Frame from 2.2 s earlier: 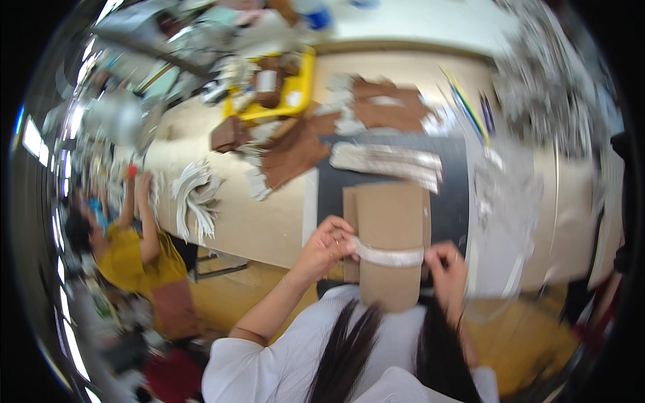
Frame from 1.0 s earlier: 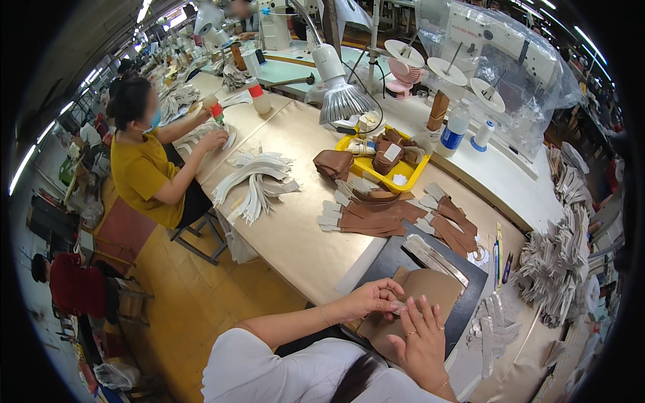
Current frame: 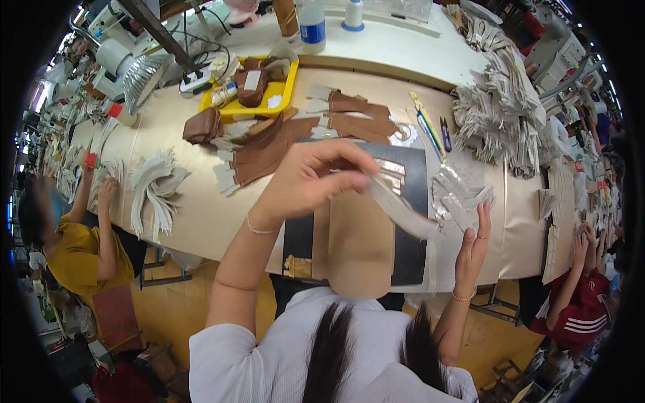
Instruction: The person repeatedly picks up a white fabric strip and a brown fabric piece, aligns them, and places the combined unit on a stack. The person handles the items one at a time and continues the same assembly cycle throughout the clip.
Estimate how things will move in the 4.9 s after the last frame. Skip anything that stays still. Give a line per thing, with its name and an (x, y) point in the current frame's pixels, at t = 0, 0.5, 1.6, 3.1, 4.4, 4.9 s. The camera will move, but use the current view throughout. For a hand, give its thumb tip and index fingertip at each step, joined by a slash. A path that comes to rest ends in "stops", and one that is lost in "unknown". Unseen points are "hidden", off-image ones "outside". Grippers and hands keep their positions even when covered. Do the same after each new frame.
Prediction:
white strip with brown backing: (400, 213) (358, 163) stops
brown fabric piece with grey tab: hidden hidden (354, 102) (371, 235) (375, 242) (376, 231)
white fabric strip: hidden hidden hidden (470, 199) (434, 225) (376, 240)
left hand: (365, 184)/(372, 171) (323, 131)/(318, 124) (329, 96)/(329, 95) (340, 227)/(345, 220) (344, 232)/(350, 223) (335, 221)/(347, 221)
right hand: (470, 228)/(480, 205) (466, 214)/(471, 207) (459, 218)/(462, 214) (473, 207)/(473, 201) (439, 231)/(442, 230) (398, 237)/(403, 241)

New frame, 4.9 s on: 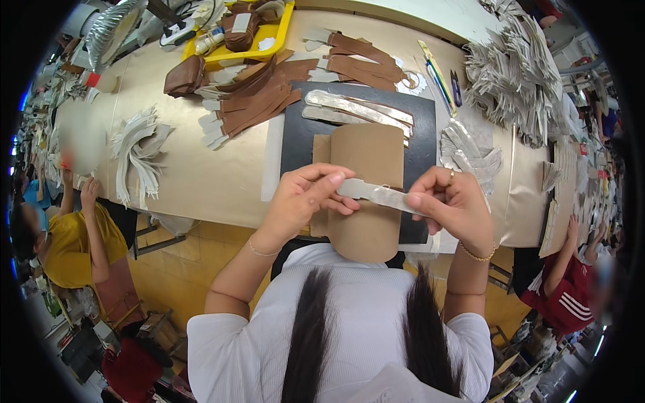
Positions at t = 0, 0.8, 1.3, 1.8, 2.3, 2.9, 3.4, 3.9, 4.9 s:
brown fabric piece with grey tab: (384, 186) (378, 187) (374, 188) (375, 189) (373, 195) (356, 200) (354, 201) (355, 196) (357, 193)
white fabric strip: (385, 196) (369, 196) (373, 201) (371, 201) (365, 208) (349, 211) (348, 212) (346, 206) (349, 204)
left hand: (337, 173)/(351, 174) (345, 195)/(349, 178) (336, 191)/(335, 166) (335, 191)/(329, 161) (319, 191)/(311, 159) (314, 189)/(303, 158) (314, 189)/(301, 156) (313, 185)/(304, 157) (316, 199)/(303, 172)
right hand: (410, 196)/(415, 200) (375, 191)/(382, 194) (388, 198)/(392, 197) (385, 195)/(399, 192) (408, 207)/(411, 202) (392, 205)/(393, 199) (390, 205)/(386, 201) (394, 229)/(390, 208) (385, 251)/(388, 197)

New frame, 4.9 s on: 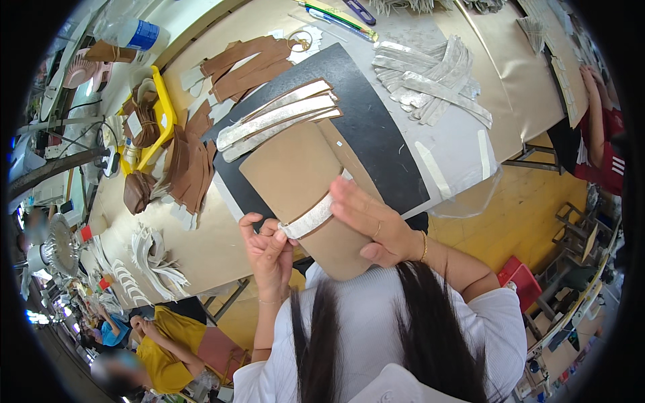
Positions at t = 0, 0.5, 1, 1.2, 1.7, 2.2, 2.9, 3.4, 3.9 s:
brown fabric piece with grey tab: (308, 209) (330, 225) (291, 120) (285, 120) hidden hidden hidden hidden hidden
white fabric strip: (314, 217) (328, 218) (286, 112) (281, 116) stops
brown fabric piece with grey tab: hidden hidden hidden hidden (230, 55) (225, 58) (256, 30) (328, 201) (312, 213)
white fabric strip: hidden hidden hidden (425, 82) (478, 80) (491, 60) (536, 79) (493, 74) (308, 248)
left hand: (280, 233)/(258, 213) (274, 237)/(264, 217) (221, 138)/(222, 127) (223, 136)/(217, 129) (201, 79)/(190, 77) (187, 63)/(185, 66) (134, 101)/(134, 77) (281, 226)/(279, 211) (278, 222)/(276, 207)
right hand: (360, 259)/(333, 200) (383, 162)/(379, 125) (435, 94)/(433, 79) (439, 94)/(438, 83) (482, 90)/(482, 81) (497, 83)/(495, 71) (534, 99)/(534, 84) (510, 117)/(506, 95) (322, 247)/(329, 228)

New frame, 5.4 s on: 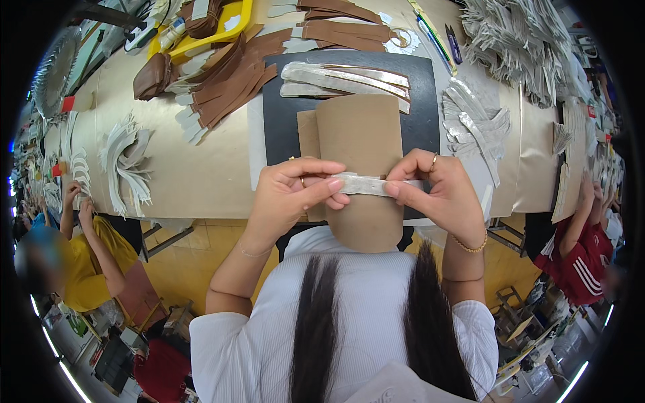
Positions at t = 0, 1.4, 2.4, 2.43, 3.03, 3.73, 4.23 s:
brown fabric piece with grey tab: (369, 176) (367, 181) (349, 180) (348, 180) (345, 176) (365, 167) (351, 174)
white fabric strip: (371, 186) (369, 190) (347, 192) (346, 191) (339, 186) (346, 174) (345, 184)
left hand: (336, 183)/(340, 168) (316, 181)/(299, 158) (303, 178)/(286, 153) (302, 178)/(287, 153) (302, 176)/(287, 150) (299, 181)/(280, 152) (305, 181)/(288, 154)
right hand: (390, 189)/(396, 184) (402, 195)/(410, 179) (400, 179)/(395, 180) (399, 179)/(395, 180) (393, 193)/(392, 180) (295, 255)/(299, 184) (403, 238)/(403, 164)

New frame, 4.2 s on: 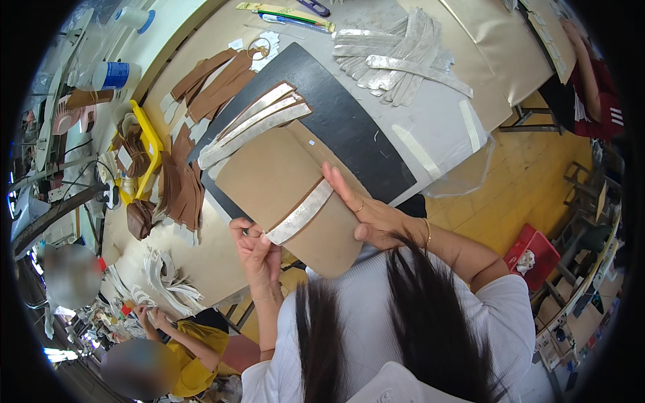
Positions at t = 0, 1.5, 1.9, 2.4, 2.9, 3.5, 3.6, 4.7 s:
white fabric strip: (304, 213) (247, 121) stops
brown fabric piece with grey tab: hidden (196, 78) (196, 78) (186, 79) (312, 194) (304, 212) (305, 212) (316, 208)
white fabric strip: hidden hidden (392, 61) (419, 39) (416, 45) (284, 215) (282, 217) (296, 210)
left hand: (265, 236)/(245, 221) (168, 104)/(169, 100) (162, 107)/(161, 106) (158, 81)/(158, 78) (249, 222)/(250, 206) (233, 223)/(271, 206) (241, 223)/(271, 206) (269, 229)/(254, 216)
right hand: (362, 244)/(333, 164) (424, 74)/(425, 67) (409, 58)/(408, 54) (431, 49)/(428, 42) (430, 69)/(428, 56) (289, 209)/(299, 200) (289, 208)/(300, 199) (303, 201)/(312, 185)

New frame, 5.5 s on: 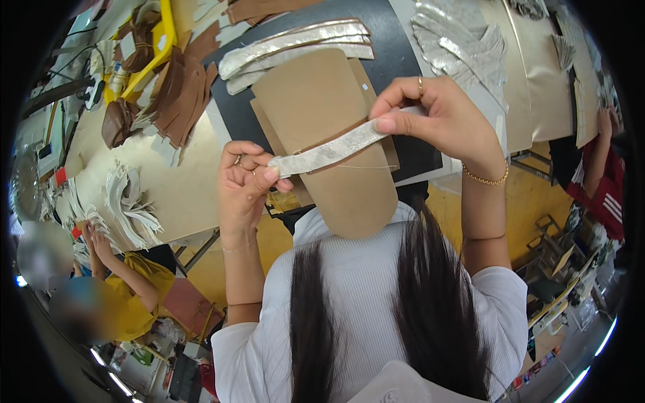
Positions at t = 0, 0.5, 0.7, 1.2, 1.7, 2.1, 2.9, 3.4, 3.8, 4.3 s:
brown fabric piece with grey tab: (331, 137) (325, 147) (324, 147) (324, 147) (338, 145) (347, 139) (349, 129) (359, 116) (344, 132) (401, 171)
white fabric strip: (336, 150) (333, 156) (333, 157) (330, 157) (341, 156) (334, 137) (335, 133) (350, 116) (333, 133) (408, 188)
left hand: (272, 170)/(257, 148) (275, 171)/(258, 148) (267, 171)/(249, 146) (270, 170)/(249, 144) (287, 169)/(272, 149) (286, 160)/(274, 140) (301, 148)/(284, 129) (299, 145)/(284, 126) (287, 153)/(282, 124) (362, 186)/(381, 139)
right hand: (377, 127)/(381, 121) (365, 131)/(370, 115) (378, 121)/(376, 107) (370, 120)/(374, 98) (389, 152)/(377, 126) (444, 122)/(429, 62) (403, 170)/(378, 101) (413, 136)/(400, 83) (426, 134)/(424, 77) (465, 67)/(480, 51)

